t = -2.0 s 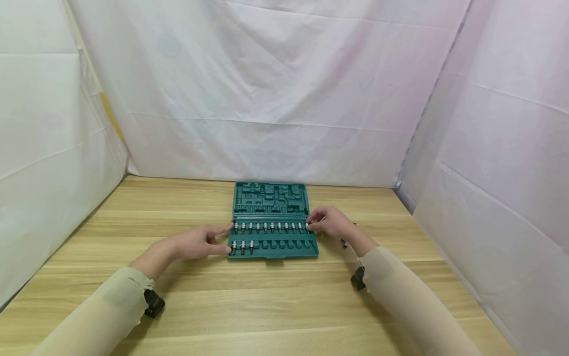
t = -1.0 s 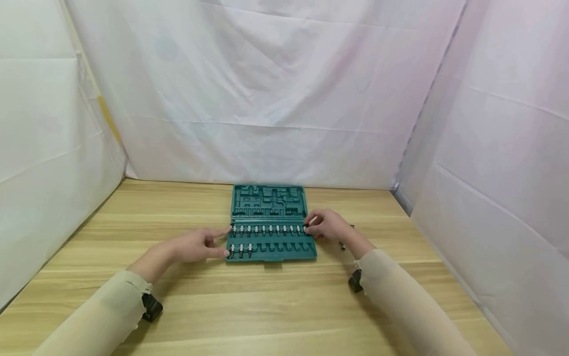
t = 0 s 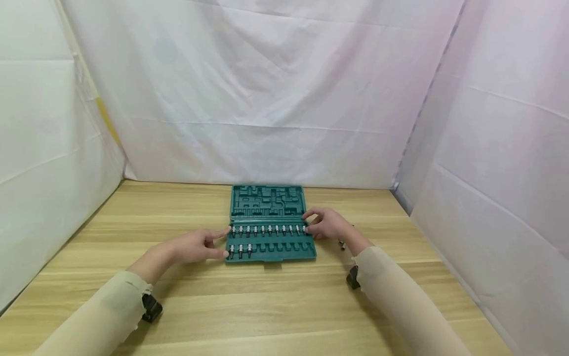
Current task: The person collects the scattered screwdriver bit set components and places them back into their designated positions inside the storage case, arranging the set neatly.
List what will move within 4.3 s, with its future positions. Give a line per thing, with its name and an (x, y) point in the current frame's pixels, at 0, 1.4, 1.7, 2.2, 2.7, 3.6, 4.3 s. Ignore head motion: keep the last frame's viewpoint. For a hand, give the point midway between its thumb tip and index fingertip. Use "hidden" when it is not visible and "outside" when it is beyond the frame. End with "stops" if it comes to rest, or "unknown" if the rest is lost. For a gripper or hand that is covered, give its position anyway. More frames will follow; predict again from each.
silver screwdriver bit socket: hidden (353, 234) (353, 234) (354, 234) (357, 237) (331, 224) (304, 224)
right hand: (305, 226) (330, 215) (349, 216) (358, 235) (359, 239) (332, 224) (304, 224)

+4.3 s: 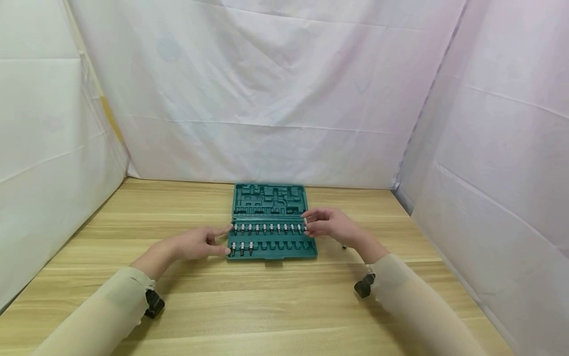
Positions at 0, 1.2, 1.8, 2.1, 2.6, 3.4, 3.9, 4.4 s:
silver screwdriver bit socket: (305, 222) (269, 231) (260, 243) stops
right hand: (305, 223) (269, 233) (259, 244) (258, 244) (256, 242) (256, 243) (263, 236) (306, 226)

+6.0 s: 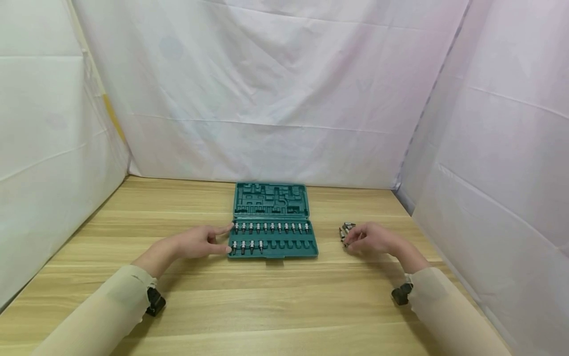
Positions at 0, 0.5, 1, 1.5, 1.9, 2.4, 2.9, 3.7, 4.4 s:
silver screwdriver bit socket: (346, 244) (331, 234) (316, 227) (303, 227) (292, 227) (283, 228) (275, 233) (269, 243) (269, 244)
right hand: (348, 248) (333, 237) (316, 226) (303, 227) (292, 227) (282, 230) (274, 235) (269, 246) (269, 246)

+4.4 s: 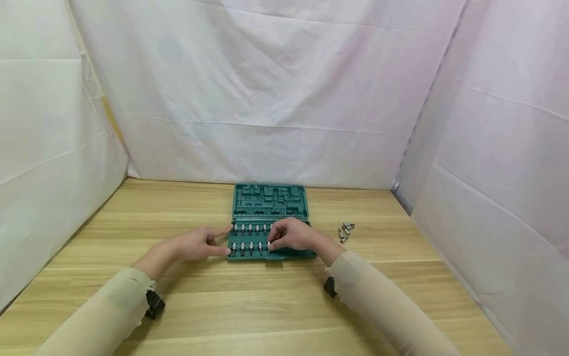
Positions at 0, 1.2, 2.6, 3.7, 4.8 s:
right hand: (269, 247) (264, 243) (274, 233) (347, 243) (343, 241)

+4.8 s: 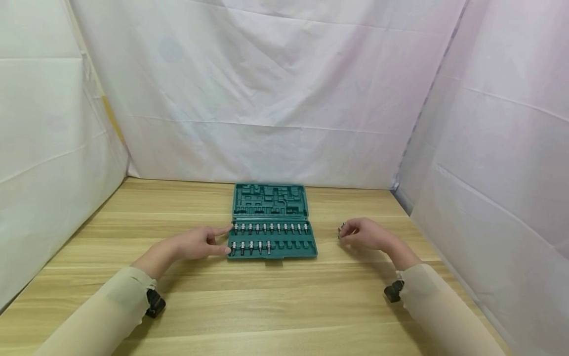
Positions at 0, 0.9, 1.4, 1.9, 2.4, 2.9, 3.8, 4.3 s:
silver screwdriver bit socket: (341, 236) (316, 225) (303, 226) (291, 227) (283, 233) (279, 240) (277, 244) (276, 245)
right hand: (343, 240) (317, 225) (303, 226) (292, 229) (283, 235) (278, 242) (277, 244) (274, 242)

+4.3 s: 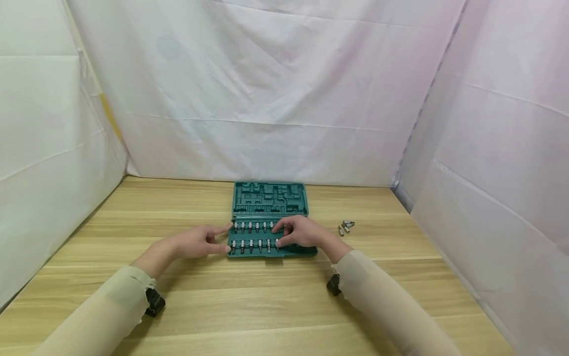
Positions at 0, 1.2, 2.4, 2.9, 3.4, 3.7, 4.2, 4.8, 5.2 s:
silver screwdriver bit socket: (341, 231) (341, 231) (341, 231) (342, 231) (338, 232) (332, 232) (321, 224) (308, 225) (300, 228)
right hand: (274, 241) (274, 240) (333, 224) (344, 232) (339, 234) (333, 235) (320, 226) (308, 226) (300, 230)

